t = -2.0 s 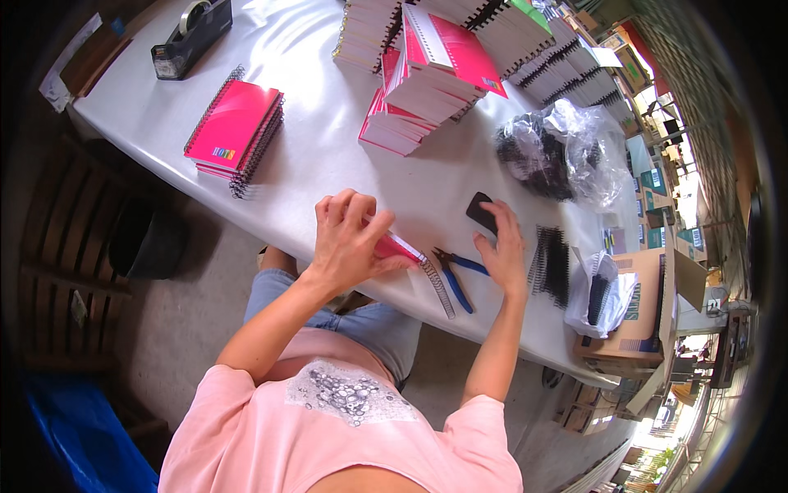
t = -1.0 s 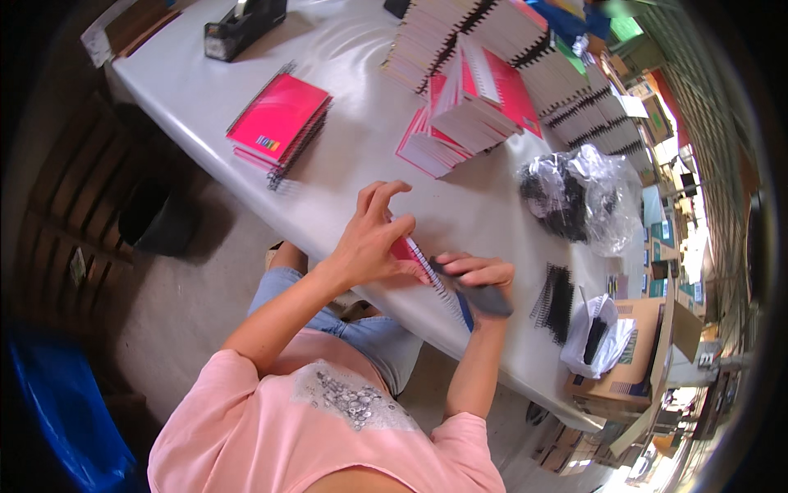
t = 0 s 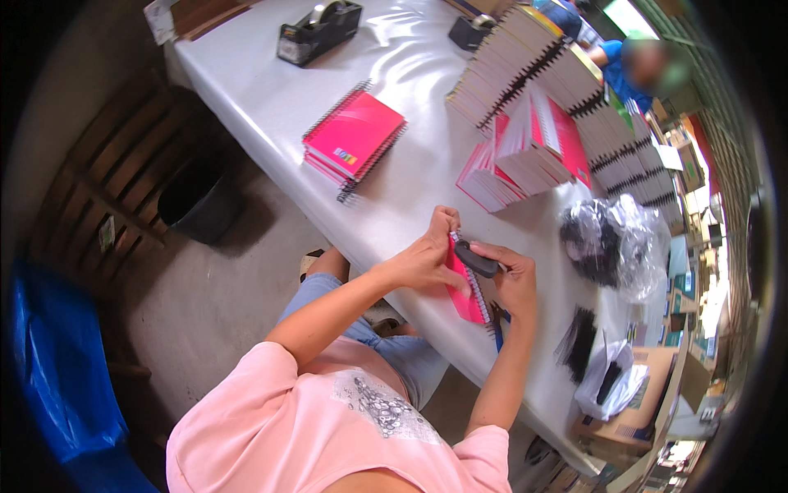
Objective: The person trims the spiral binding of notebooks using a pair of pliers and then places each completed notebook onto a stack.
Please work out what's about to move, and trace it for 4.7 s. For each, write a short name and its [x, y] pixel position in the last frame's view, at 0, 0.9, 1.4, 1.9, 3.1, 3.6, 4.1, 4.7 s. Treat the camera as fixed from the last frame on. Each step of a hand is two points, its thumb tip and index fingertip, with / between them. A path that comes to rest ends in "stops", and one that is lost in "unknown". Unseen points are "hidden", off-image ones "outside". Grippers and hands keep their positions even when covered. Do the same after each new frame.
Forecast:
blue-handled pliers: [497, 323] [504, 304] [469, 259] [476, 267] [483, 320] [511, 326] stops
black rubber pad: [478, 259] [537, 291] stops
pink notebook: [464, 281] [464, 273] [451, 267] [456, 276] [462, 246] [390, 203] [360, 133] [361, 132]
black spiral coil: [477, 288] [480, 261] hidden hidden [476, 240] [420, 181] [389, 143] [385, 150]
left hand: [468, 292]/[456, 227] [449, 256]/[440, 196] [440, 262]/[442, 245] [441, 266]/[446, 252] [443, 256]/[434, 249] [366, 164]/[339, 120] [334, 122]/[329, 109] [340, 115]/[321, 97]
right hand: [483, 267]/[474, 245] [492, 305]/[520, 279] [476, 271]/[472, 244] [473, 278]/[474, 237] [465, 323]/[484, 300] [444, 181]/[569, 126] [369, 119]/[402, 94] [591, 150]/[591, 159]

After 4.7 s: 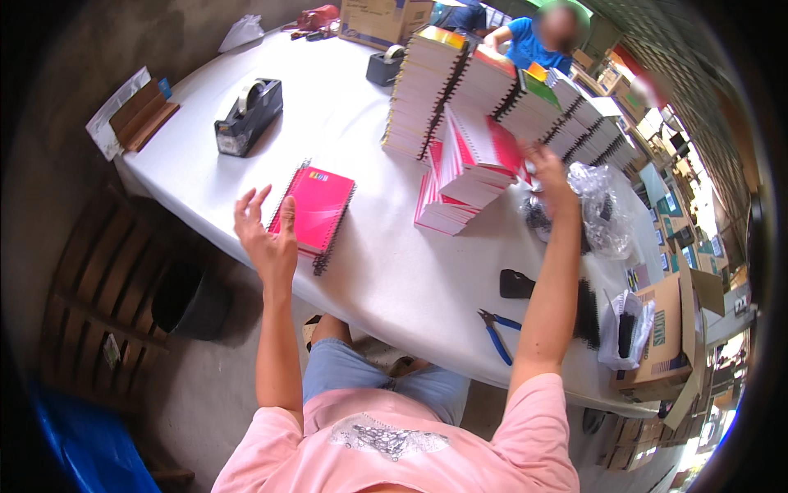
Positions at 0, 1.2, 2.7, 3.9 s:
pink notebook: [490, 143] [412, 293] [413, 285] [430, 296]
black spiral coil: hidden hidden [477, 311] [481, 328]
left hand: [288, 200]/[267, 189] [409, 286]/[429, 288] [450, 305]/[430, 291] [457, 319]/[428, 290]
right hand: [520, 141]/[526, 146] [565, 298]/[575, 290] [465, 315]/[460, 302] [515, 305]/[501, 282]

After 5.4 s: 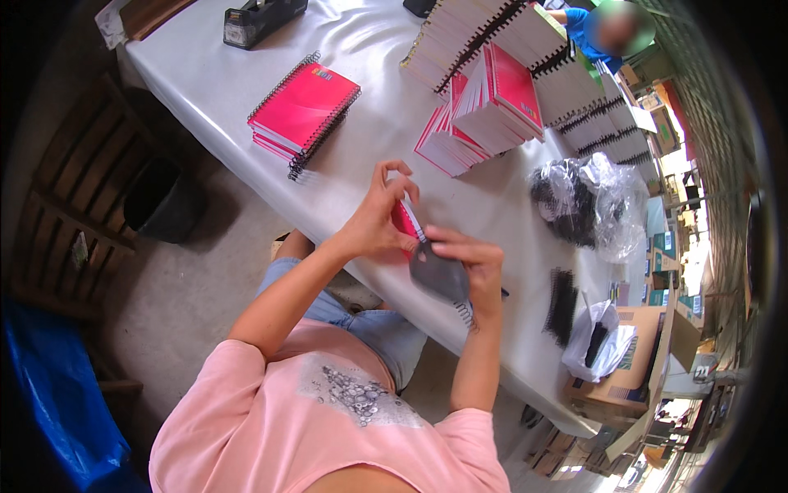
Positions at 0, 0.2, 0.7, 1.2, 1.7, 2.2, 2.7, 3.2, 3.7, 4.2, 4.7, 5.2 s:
blue-handled pliers: [504, 292] [504, 292] [504, 292] [504, 292] [490, 286] [436, 259] [476, 267] [485, 278] stops
black rubber pad: [438, 271] [453, 257] [407, 227] [484, 206] [504, 219] stops
pink notebook: [405, 222] [415, 238] [398, 230] [418, 237] [415, 204] [425, 193] [395, 175] [313, 103] [309, 111] [308, 107] [299, 97] [299, 97]
black spiral coil: [456, 302] [446, 275] [430, 258] [430, 230] [431, 199] [445, 193] [394, 152] [289, 82] [286, 90] [287, 89] [278, 80] [278, 80]
left hand: [426, 261]/[413, 206] [424, 258]/[400, 183] [419, 264]/[395, 186] [413, 210]/[397, 188] [399, 212]/[365, 158] [393, 214]/[371, 178] [343, 171]/[339, 149] [268, 120]/[263, 100] [255, 103]/[271, 95] [249, 103]/[275, 94] [222, 119]/[203, 102] [500, 149]/[500, 98]
right hand: [448, 259]/[436, 241] [455, 240]/[444, 215] [426, 233]/[412, 210] [496, 232]/[498, 205] [465, 292]/[481, 271] [413, 273]/[406, 246] [448, 258]/[479, 233] [339, 73]/[349, 60] [363, 72]/[333, 81] [364, 78]/[339, 83] [544, 93]/[558, 101] [527, 102]/[536, 99]

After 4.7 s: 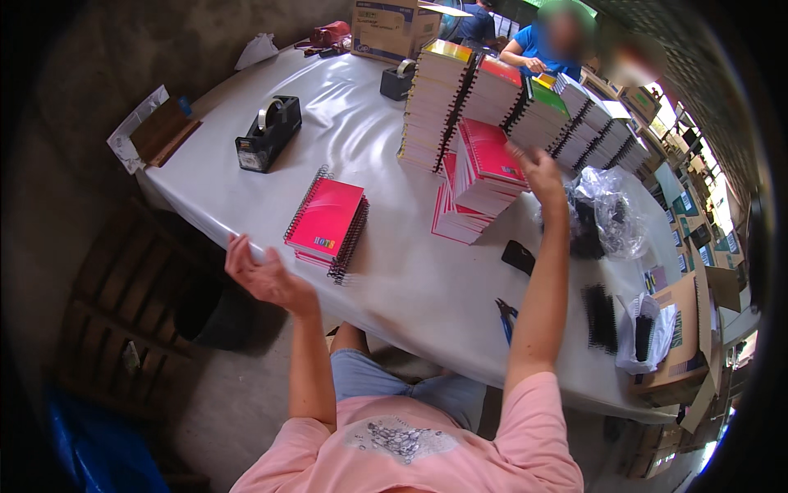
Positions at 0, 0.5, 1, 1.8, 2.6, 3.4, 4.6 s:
black rubber pad: [520, 258] [520, 258] [520, 258] [520, 258] [520, 258] [511, 256] [490, 277]
pink notebook: [492, 152] [493, 152] [512, 232] [426, 288] [431, 288] [437, 296] [441, 299]
black spiral coil: hidden hidden hidden hidden [479, 307] [485, 328] [469, 306]
left hand: [268, 248]/[247, 236] [489, 213]/[476, 170] [481, 225]/[484, 210] [450, 303]/[434, 284] [467, 316]/[438, 291] [457, 314]/[433, 285] [450, 304]/[426, 267]
right hand: [512, 143]/[528, 142] [503, 156]/[511, 147] [507, 271]/[533, 230] [605, 306]/[606, 286] [478, 305]/[470, 297] [520, 269]/[517, 252] [473, 294]/[462, 276]

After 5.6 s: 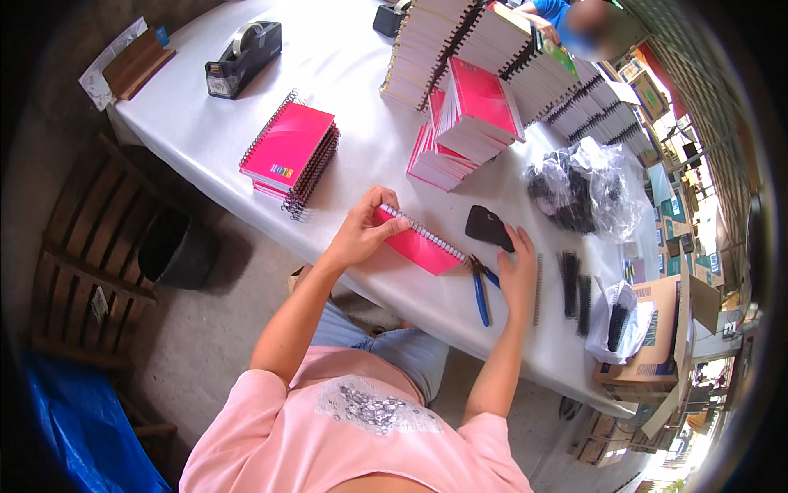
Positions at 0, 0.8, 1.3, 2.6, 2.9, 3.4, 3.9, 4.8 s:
blue-handled pliers: [481, 281] [448, 275] [431, 270] [485, 296] stops
pink notebook: [416, 242] [421, 243] [422, 234] [350, 121] [280, 124] [297, 145] [297, 148] [290, 149]
black spiral coil: [426, 234] [429, 226] [432, 226] [333, 116] [305, 123] [273, 133] stops
left hand: [406, 229]/[394, 209] [402, 237]/[396, 220] [402, 241]/[398, 231] [222, 157]/[219, 136] [232, 156]/[254, 138] [268, 150]/[263, 141] [237, 162]/[262, 146] [235, 163]/[258, 146]
right hand: [501, 253]/[507, 228] [435, 288]/[446, 258] [419, 285]/[427, 254] [395, 69]/[404, 46] [255, 140]/[228, 106] [342, 112]/[327, 112] [352, 110]/[323, 121] [351, 123]/[341, 110]

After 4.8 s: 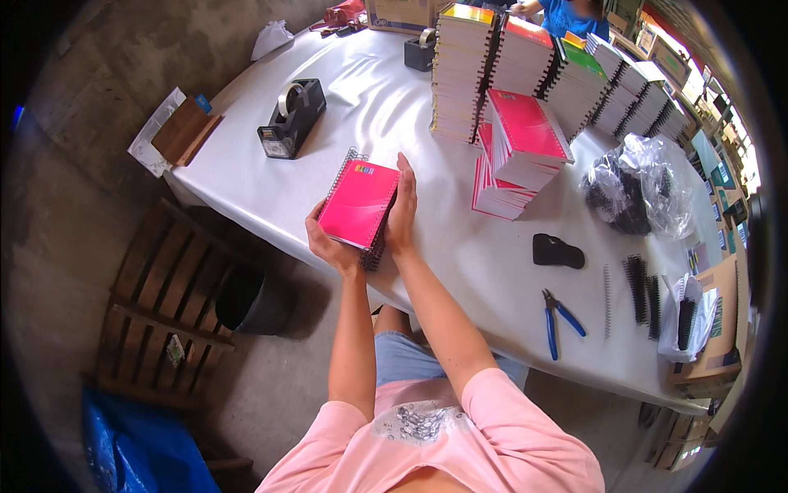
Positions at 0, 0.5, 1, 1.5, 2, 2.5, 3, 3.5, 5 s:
black rubber pad: [557, 251] [557, 251] [557, 251] [557, 251] [557, 251] [557, 251] [557, 251] [557, 250] [536, 255]
pink notebook: [528, 124] [528, 124] [542, 117] [484, 284] [484, 282] [491, 277] [497, 273] [498, 278] [509, 277]
black spiral coil: [606, 301] [606, 301] [606, 301] [606, 301] [580, 289] [548, 305] [555, 317] [556, 310] [521, 279]
left hand: [308, 221]/[326, 202] [287, 235]/[292, 211] [429, 246]/[396, 223] [515, 310]/[506, 272] [516, 295]/[499, 276] [524, 297]/[511, 271] [532, 299]/[508, 271] [524, 302]/[503, 273] [515, 293]/[483, 235]
right hand: [412, 170]/[399, 156] [416, 158]/[429, 135] [550, 137]/[565, 127] [523, 306]/[531, 272] [577, 290]/[574, 271] [541, 299]/[535, 284] [542, 299]/[540, 277] [573, 263]/[565, 240] [527, 272]/[512, 258]

